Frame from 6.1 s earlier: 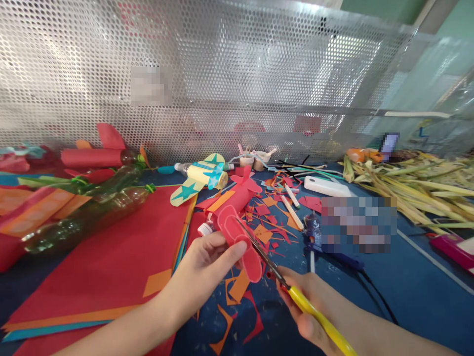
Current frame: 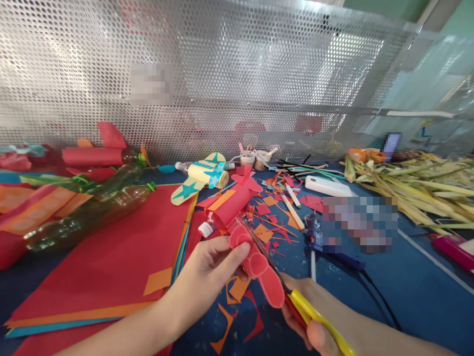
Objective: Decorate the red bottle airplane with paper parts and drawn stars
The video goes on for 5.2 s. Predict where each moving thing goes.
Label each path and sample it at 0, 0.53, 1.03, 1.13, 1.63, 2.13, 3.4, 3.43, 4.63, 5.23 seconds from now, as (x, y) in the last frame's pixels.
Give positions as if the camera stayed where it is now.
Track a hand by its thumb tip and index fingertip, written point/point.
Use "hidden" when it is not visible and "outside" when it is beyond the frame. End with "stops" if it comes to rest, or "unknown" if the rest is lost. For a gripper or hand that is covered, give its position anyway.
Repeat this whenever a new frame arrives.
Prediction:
red paper propeller cutout: (257, 263) (257, 262) (253, 259) (253, 261) (262, 269) (252, 253) (261, 270) (262, 272) (265, 245) (262, 263)
scissors with yellow and red handles: (288, 292) (288, 291) (293, 256) (294, 251) (307, 235) (305, 235) (301, 247) (301, 248) (308, 238) (297, 246)
left hand: (257, 246)/(256, 265) (257, 242)/(259, 259) (254, 244)/(250, 249) (255, 247)/(249, 250) (263, 265)/(254, 263) (260, 255)/(255, 250) (265, 267)/(259, 274) (266, 269)/(260, 275) (258, 249)/(253, 245) (265, 265)/(269, 253)

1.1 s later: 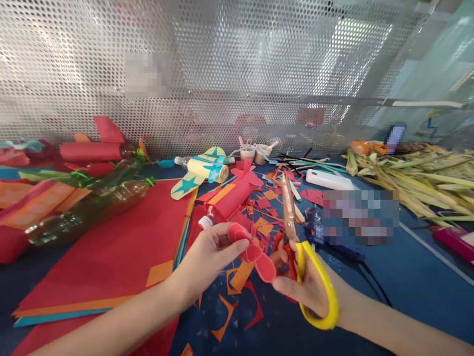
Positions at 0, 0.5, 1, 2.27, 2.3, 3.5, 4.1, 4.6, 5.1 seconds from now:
red paper propeller cutout: (253, 253) (262, 261) (252, 246) (261, 262) (261, 264) (265, 238) (262, 255) (267, 261) (250, 245)
scissors with yellow and red handles: (294, 243) (307, 227) (305, 228) (300, 240) (301, 240) (308, 230) (297, 239) (314, 227) (300, 238)
left hand: (255, 240)/(248, 243) (262, 258)/(254, 256) (260, 248)/(255, 243) (264, 260)/(259, 266) (265, 261)/(259, 267) (257, 242)/(253, 238) (265, 258)/(269, 246) (264, 259)/(263, 263) (253, 239)/(251, 239)
right hand: (270, 285)/(282, 269) (278, 247)/(293, 246) (281, 238)/(292, 246) (270, 262)/(281, 257) (270, 262)/(282, 257) (272, 251)/(290, 246) (266, 265)/(281, 261) (278, 242)/(293, 242) (312, 243)/(289, 256)

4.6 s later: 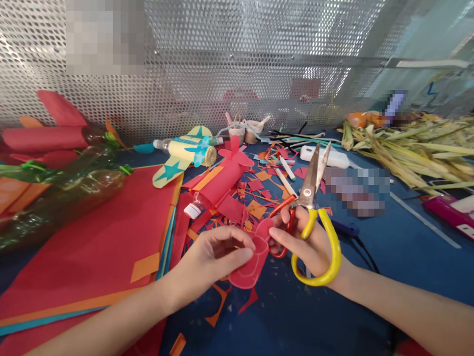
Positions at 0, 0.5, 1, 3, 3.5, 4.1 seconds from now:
red paper propeller cutout: (257, 249) (238, 233) (228, 216) (237, 211) (245, 218) (248, 221)
scissors with yellow and red handles: (308, 209) (293, 222) hidden hidden (285, 266) (286, 267)
left hand: (254, 247)/(253, 251) (241, 227)/(239, 227) (224, 215)/(227, 200) (215, 199)/(214, 192) (218, 204)/(218, 199) (219, 208)/(220, 204)
right hand: (269, 229)/(286, 226) (307, 230)/(282, 242) unknown

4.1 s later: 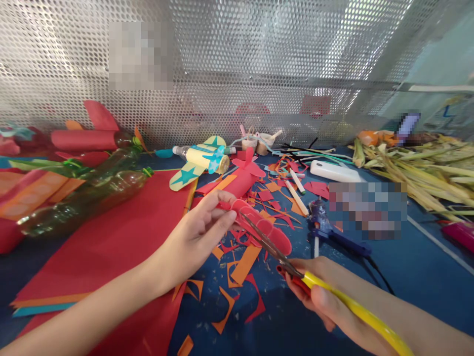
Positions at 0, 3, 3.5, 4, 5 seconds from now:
red paper propeller cutout: (263, 227) (265, 221) (265, 217) (268, 210) (228, 211)
scissors with yellow and red handles: (299, 275) hidden hidden (310, 267) hidden
left hand: (237, 213)/(237, 210) (232, 206)/(232, 219) (232, 207)/(233, 219) (234, 213)/(233, 226) (244, 218)/(242, 218)

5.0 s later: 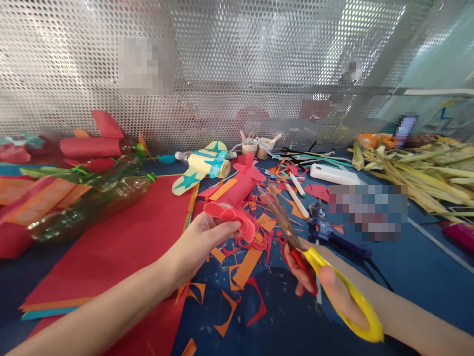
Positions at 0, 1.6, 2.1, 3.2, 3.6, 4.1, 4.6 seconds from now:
red paper propeller cutout: (230, 215) (261, 267) (262, 268) (264, 268) (261, 269) (257, 268) (254, 268)
left hand: (245, 220)/(243, 221) (262, 240)/(258, 250) (260, 243)/(255, 254) (261, 241)/(255, 251) (262, 244)/(254, 251) (261, 242)/(253, 248) (261, 241)/(253, 246)

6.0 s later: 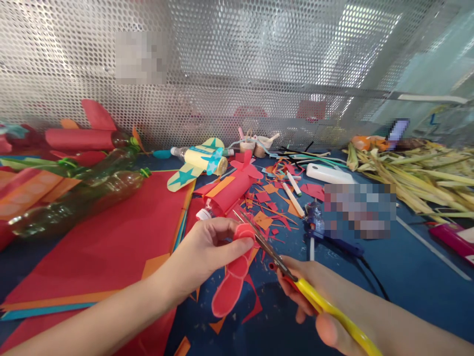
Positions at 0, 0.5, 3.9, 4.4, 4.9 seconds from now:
red paper propeller cutout: (237, 267) (244, 284) (229, 236) (231, 239) (231, 239)
scissors with yellow and red handles: (295, 280) (299, 288) stops
left hand: (262, 242)/(251, 248) (270, 255)/(259, 259) (255, 236)/(259, 249) (260, 240)/(263, 252) (258, 241)/(264, 253)
right hand: (323, 316)/(290, 297) outside/(288, 302) (312, 336)/(281, 301) (298, 325)/(278, 295) (340, 340)/(285, 299)

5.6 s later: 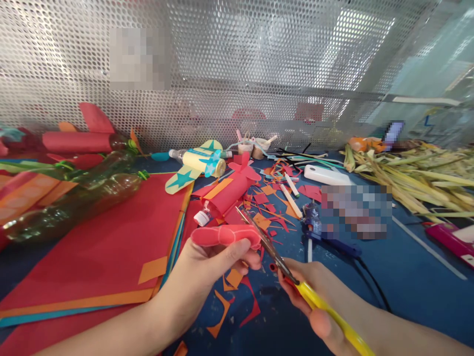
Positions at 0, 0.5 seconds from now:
left hand: (252, 239)/(258, 248) (251, 237)/(247, 256)

